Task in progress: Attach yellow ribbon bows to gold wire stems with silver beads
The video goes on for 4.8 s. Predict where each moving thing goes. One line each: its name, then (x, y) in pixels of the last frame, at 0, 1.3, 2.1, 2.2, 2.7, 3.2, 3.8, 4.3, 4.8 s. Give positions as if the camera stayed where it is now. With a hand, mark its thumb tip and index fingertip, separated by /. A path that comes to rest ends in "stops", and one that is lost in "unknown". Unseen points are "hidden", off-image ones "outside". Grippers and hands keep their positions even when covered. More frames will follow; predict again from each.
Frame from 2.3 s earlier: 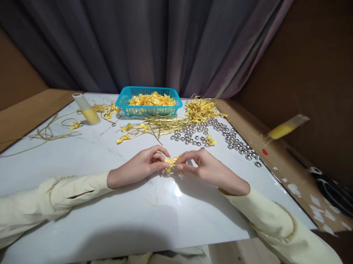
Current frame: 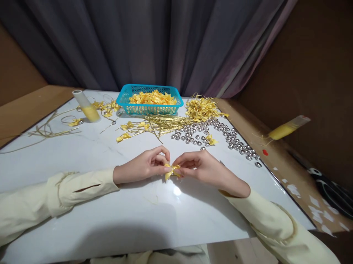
yellow ribbon bow: (172, 172) (171, 152) (169, 149) (169, 149) (168, 153) (172, 164) (172, 176) (172, 176) (171, 180)
gold wire stem: hidden hidden (174, 151) (173, 154) hidden hidden hidden hidden (184, 177)
left hand: (174, 170)/(168, 163) (172, 152)/(163, 149) (169, 149)/(161, 147) (169, 149)/(160, 147) (170, 153)/(161, 150) (171, 163)/(165, 158) (172, 174)/(167, 166) (172, 174)/(168, 167) (173, 178)/(168, 169)
right hand: (175, 171)/(172, 170) (163, 167)/(170, 173) (175, 157)/(175, 158) (176, 157)/(176, 158) (199, 145)/(214, 153) (177, 177)/(177, 155) (183, 175)/(178, 180) (181, 175)/(177, 172) (181, 178)/(174, 179)

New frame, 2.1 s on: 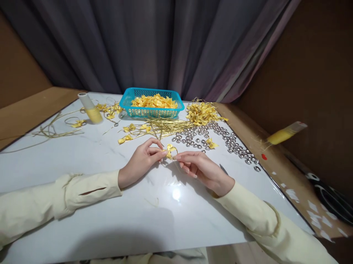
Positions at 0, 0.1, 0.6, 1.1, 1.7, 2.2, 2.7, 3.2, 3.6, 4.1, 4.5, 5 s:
yellow ribbon bow: (170, 152) (170, 152) (169, 155) (173, 167) (172, 178) (173, 178) (172, 182) (170, 180) (172, 183) (173, 185) (175, 185) (176, 179)
gold wire stem: (175, 154) (174, 157) hidden hidden hidden hidden (185, 180) (181, 179) (185, 178) hidden hidden hidden
left hand: (170, 152)/(162, 149) (170, 152)/(161, 149) (171, 156)/(162, 153) (172, 165)/(166, 160) (173, 176)/(168, 169) (173, 177)/(169, 170) (174, 180)/(169, 171) (174, 180)/(169, 170) (173, 182)/(168, 174) (172, 185)/(173, 185) (172, 187)/(182, 187) (173, 181)/(178, 182)
right hand: (176, 159)/(176, 161) (177, 159)/(177, 161) (199, 148)/(214, 157) (178, 179)/(178, 157) (183, 177)/(179, 182) (182, 177)/(178, 174) (181, 180)/(174, 181) (179, 180)/(175, 182) (181, 181)/(179, 183) (180, 181)/(186, 194) (179, 185)/(187, 196) (178, 181)/(182, 186)

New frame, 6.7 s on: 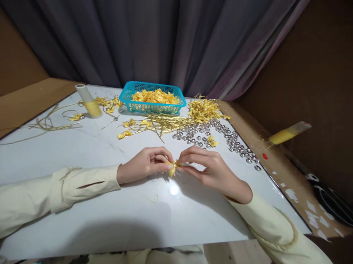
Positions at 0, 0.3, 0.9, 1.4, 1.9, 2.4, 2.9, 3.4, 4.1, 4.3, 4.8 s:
yellow ribbon bow: (173, 169) (173, 170) (173, 163) (172, 159) (172, 159) (171, 159) (172, 163) (174, 169) (171, 156) stops
left hand: (174, 167)/(172, 165) (174, 168)/(172, 166) (173, 162)/(171, 160) (172, 158)/(169, 154) (171, 158)/(169, 154) (171, 158)/(171, 155) (172, 161)/(170, 158) (174, 166)/(172, 165) (172, 156)/(169, 154) stops
right hand: (182, 166)/(177, 168) (183, 166)/(176, 170) (184, 162)/(178, 166) (183, 161)/(176, 163) (182, 159)/(175, 159) (182, 159)/(175, 158) (180, 162)/(178, 164) (179, 167)/(180, 167) (191, 191)/(204, 193) (200, 190)/(208, 196) (198, 180)/(201, 190)

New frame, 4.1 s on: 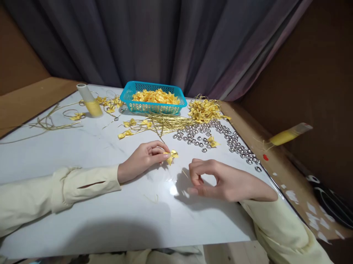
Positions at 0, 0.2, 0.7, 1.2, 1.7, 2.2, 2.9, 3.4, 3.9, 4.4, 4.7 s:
yellow ribbon bow: (172, 156) (172, 157) (172, 156) (172, 155) (171, 155) (170, 153) (171, 154) (175, 159) (177, 167) stops
left hand: (173, 156)/(170, 154) (172, 157)/(170, 155) (172, 155)/(170, 154) (172, 154)/(169, 153) (172, 154)/(169, 153) (172, 152)/(169, 151) (172, 153)/(169, 153) (174, 158)/(172, 157) (175, 166)/(173, 165) stops
right hand: (191, 192)/(205, 193) (200, 191)/(208, 197) (199, 180)/(202, 191) (216, 164)/(223, 174) (218, 155)/(221, 163) (235, 168)/(219, 164) (220, 158)/(208, 153) (187, 157)/(185, 152) (182, 166)/(188, 169) (180, 168)/(187, 165) (183, 167)/(193, 157)

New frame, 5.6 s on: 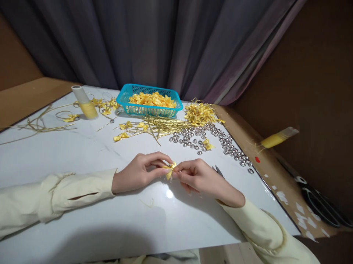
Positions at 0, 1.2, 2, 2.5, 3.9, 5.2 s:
yellow ribbon bow: (170, 171) (172, 168) (173, 173) (173, 177) (173, 170) (173, 181)
gold wire stem: hidden (180, 165) (178, 169) (180, 168) (177, 171) (174, 172)
left hand: (170, 170)/(172, 166) (170, 167)/(170, 164) (171, 172)/(172, 167) (170, 178)/(174, 176) (170, 168)/(171, 164) (171, 180)/(170, 174)
right hand: (172, 176)/(171, 184) (181, 168)/(181, 165) (181, 167)/(181, 173) (179, 173)/(178, 174) (183, 175)/(187, 184) (177, 172)/(179, 178)

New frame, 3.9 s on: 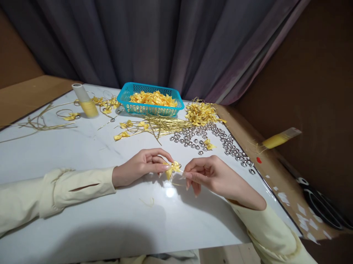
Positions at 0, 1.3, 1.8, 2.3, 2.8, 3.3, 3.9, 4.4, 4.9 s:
yellow ribbon bow: (173, 169) (173, 180) (171, 180) (169, 179) (167, 156) (163, 156) (160, 162) stops
gold wire stem: (178, 171) (175, 172) (173, 172) (168, 169) (172, 171) (176, 182) (202, 172) (197, 198) (141, 210)
left hand: (170, 167)/(172, 163) (171, 180)/(170, 173) (170, 179)/(169, 174) (172, 176)/(170, 173) (167, 151)/(165, 150) (164, 152)/(166, 154) (146, 184)/(140, 195) (148, 246)/(162, 241) (143, 195)/(152, 207)
right hand: (183, 174)/(187, 184) (177, 172)/(179, 177) (175, 171)/(177, 177) (179, 182)/(180, 185) (182, 171)/(184, 176) (186, 156)/(185, 162) (220, 150)/(211, 140) (260, 225)/(253, 211) (178, 215)/(166, 201)

